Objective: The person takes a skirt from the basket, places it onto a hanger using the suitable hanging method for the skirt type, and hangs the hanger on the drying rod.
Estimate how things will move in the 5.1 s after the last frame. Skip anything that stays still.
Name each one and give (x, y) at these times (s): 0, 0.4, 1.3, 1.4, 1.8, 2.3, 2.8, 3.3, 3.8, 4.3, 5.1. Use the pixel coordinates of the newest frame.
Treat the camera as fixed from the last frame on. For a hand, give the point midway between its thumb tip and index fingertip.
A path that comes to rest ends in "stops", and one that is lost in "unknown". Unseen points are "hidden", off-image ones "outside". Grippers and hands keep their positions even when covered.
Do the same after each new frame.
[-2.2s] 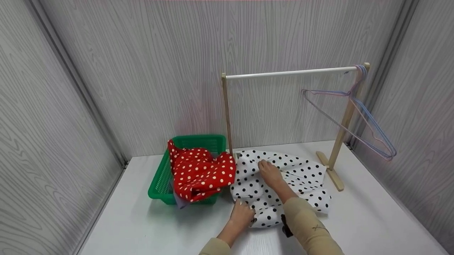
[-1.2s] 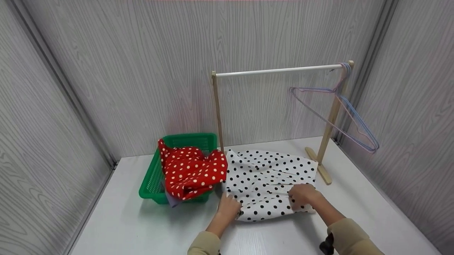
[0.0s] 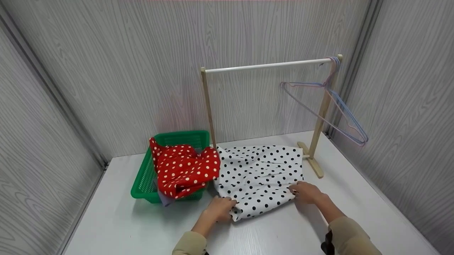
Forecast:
pink wire hanger: (325, 106) (325, 106) (326, 106) (326, 106) (325, 104) (318, 106) (322, 113) (314, 159) (302, 175) (310, 188) (318, 190)
left hand: (229, 207) (236, 210) (234, 209) (234, 209) (234, 210) (233, 210) (235, 209) (262, 202) (270, 202) (268, 204) (257, 194)
right hand: (291, 191) (291, 185) (339, 122) (341, 120) (337, 121) (320, 114) (313, 116) (305, 144) (299, 157) (302, 165) (312, 165)

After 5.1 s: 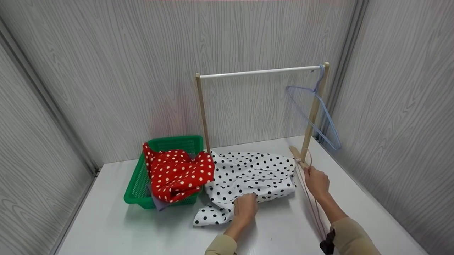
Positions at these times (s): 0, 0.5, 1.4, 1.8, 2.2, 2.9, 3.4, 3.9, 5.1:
pink wire hanger: (309, 193) (307, 193) (301, 189) (300, 189) (296, 188) (293, 188) stops
left hand: (250, 197) (250, 187) (240, 174) (236, 170) (235, 170) (264, 197) (272, 199) (273, 195) (273, 206)
right hand: (303, 168) (303, 168) (302, 167) (302, 167) (298, 166) (289, 166) (290, 164) stops

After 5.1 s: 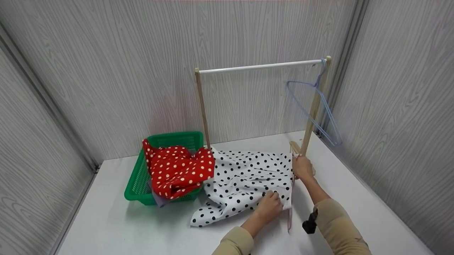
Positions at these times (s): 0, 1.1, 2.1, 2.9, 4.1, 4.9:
white skirt with black polka dots: (247, 181) (247, 181) (246, 184) (247, 183) (262, 176) (256, 179)
pink wire hanger: (292, 182) (288, 184) (281, 181) (273, 175) (257, 170) (261, 169)
left hand: (274, 201) (278, 198) (276, 204) (270, 200) (261, 194) (260, 195)
right hand: (292, 157) (287, 160) (279, 159) (280, 173) (299, 158) (293, 165)

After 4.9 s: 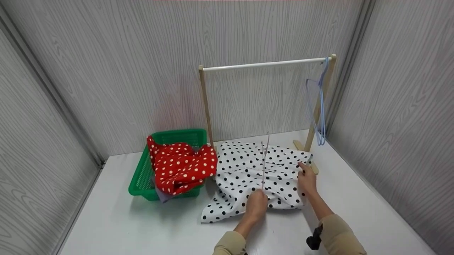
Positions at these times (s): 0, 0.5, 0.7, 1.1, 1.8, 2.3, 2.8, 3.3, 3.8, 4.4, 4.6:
white skirt with black polka dots: (259, 177) (258, 177) (258, 177) (258, 175) (257, 174) (258, 178) (259, 181) (262, 184) (263, 180) (268, 173) (267, 161)
pink wire hanger: (264, 167) (261, 168) (259, 166) (261, 159) (257, 157) (264, 165) (266, 172) (272, 167) (277, 161) (278, 139) (278, 125)
left hand: (262, 193) (260, 190) (257, 188) (257, 184) (255, 184) (255, 187) (204, 171) (148, 186) (151, 190) stops
right hand: (296, 164) (290, 172) (281, 177) (274, 185) (268, 172) (259, 159) (260, 159) (266, 159) (271, 155) (273, 135) (273, 125)

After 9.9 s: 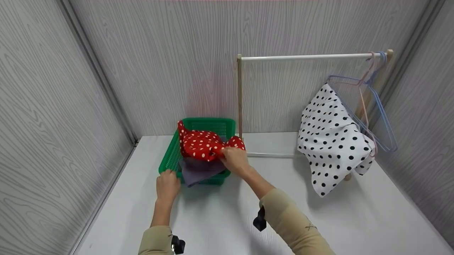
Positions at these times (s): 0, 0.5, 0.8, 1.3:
red skirt with white polka dots: (208, 145) (214, 139) (222, 131) (240, 125)
right hand: (218, 154) (234, 128) (242, 112) (264, 91)

